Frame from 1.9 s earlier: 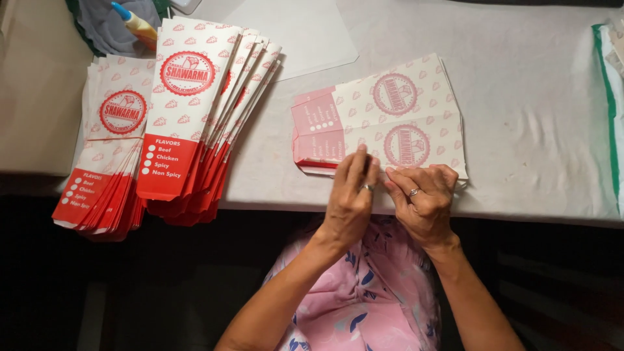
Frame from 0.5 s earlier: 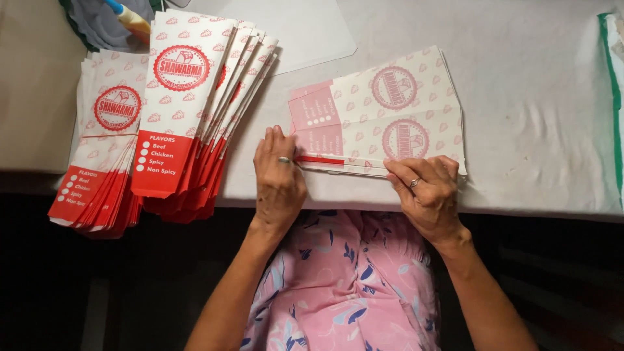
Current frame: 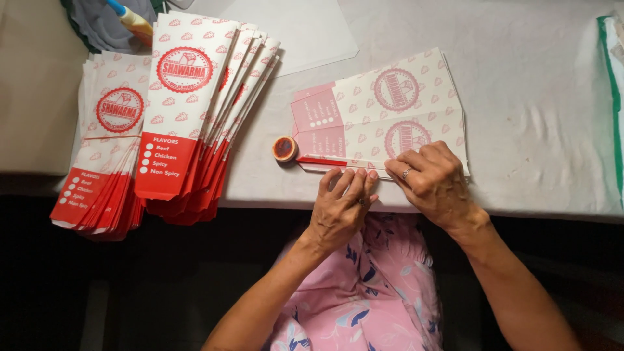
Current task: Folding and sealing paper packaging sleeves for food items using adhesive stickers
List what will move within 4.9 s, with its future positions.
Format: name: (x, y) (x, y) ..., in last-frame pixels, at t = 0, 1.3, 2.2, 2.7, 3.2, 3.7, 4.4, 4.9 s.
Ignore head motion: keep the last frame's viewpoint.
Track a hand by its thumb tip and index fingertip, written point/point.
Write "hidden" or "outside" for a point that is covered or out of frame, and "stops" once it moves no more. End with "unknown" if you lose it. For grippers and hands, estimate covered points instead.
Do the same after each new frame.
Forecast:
red and white shawarma paper sleeve: (380, 117) (371, 124) (382, 132) (384, 132) (386, 134) (388, 139) stops
left hand: (376, 192)/(376, 173) (389, 184)/(371, 151) (323, 143)/(325, 145) (323, 149)/(324, 149) (323, 150)/(328, 145) (319, 145)/(332, 145) (333, 150)/(337, 154) (348, 159)/(355, 153)
right hand: (385, 165)/(390, 165) (388, 78)/(394, 78) (379, 151)/(380, 154) (418, 158)/(414, 159) (431, 161)/(433, 163) (445, 170)/(447, 170) (449, 170)/(449, 172) (443, 172)/(439, 171)

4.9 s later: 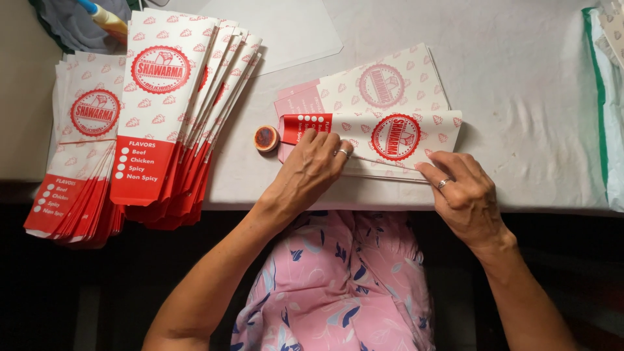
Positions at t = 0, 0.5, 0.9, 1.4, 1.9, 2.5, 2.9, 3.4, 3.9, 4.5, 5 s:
small round orange cap: (266, 138) (266, 138) (266, 138) hidden hidden hidden (294, 116) (389, 132) (500, 150) (506, 152) (505, 137)
left hand: (332, 157)/(340, 150) (369, 185)/(370, 147) (381, 212)/(366, 161) (374, 217)/(369, 168) (373, 214)/(370, 174) (377, 216)/(380, 150) (373, 209)/(371, 164) (374, 216)/(381, 146) (379, 215)/(381, 148) (370, 212)/(381, 146) (376, 210)/(394, 155)
right hand: (428, 168)/(423, 167) (429, 173)/(401, 164) (310, 154)/(306, 140) (331, 140)/(330, 130) (281, 131)/(279, 121) (410, 119)/(412, 110) (289, 131)/(287, 120) (419, 164)/(425, 154) (475, 157)/(478, 150) (437, 172)/(438, 170) (483, 146)/(495, 128)

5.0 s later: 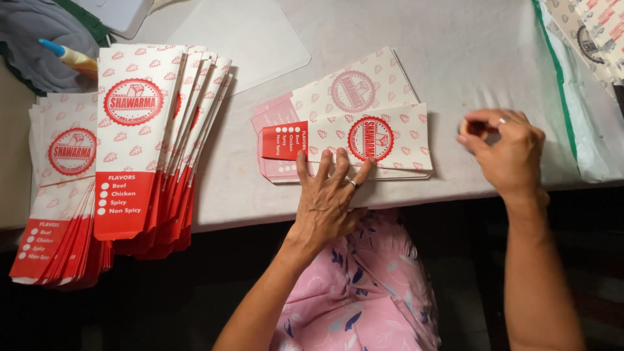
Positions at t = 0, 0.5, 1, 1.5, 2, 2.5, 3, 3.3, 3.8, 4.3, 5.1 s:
red and white shawarma paper sleeve: (347, 139) (349, 145) (347, 141) (347, 146) (349, 141) (351, 138) (147, 119) (127, 130) (127, 143) stops
small round orange cap: (474, 129) hidden hidden hidden (482, 113) (483, 112) (488, 121) (480, 114) stops
left hand: (363, 212)/(371, 158) (363, 212)/(373, 162) (362, 211)/(370, 167) (369, 216)/(371, 163) (338, 180)/(353, 176) (341, 165)/(377, 145) (127, 139)/(121, 131) (190, 157)/(112, 134) (274, 159)/(252, 135) (333, 176)/(333, 173) (333, 177)/(332, 170)
right hand: (456, 139)/(464, 121) (377, 118)/(375, 108) (314, 141)/(309, 129) (376, 116)/(374, 105) (464, 117)/(475, 99) (463, 115)/(475, 100) (477, 121)/(482, 108) (461, 117)/(480, 99) (384, 176)/(384, 167) stops

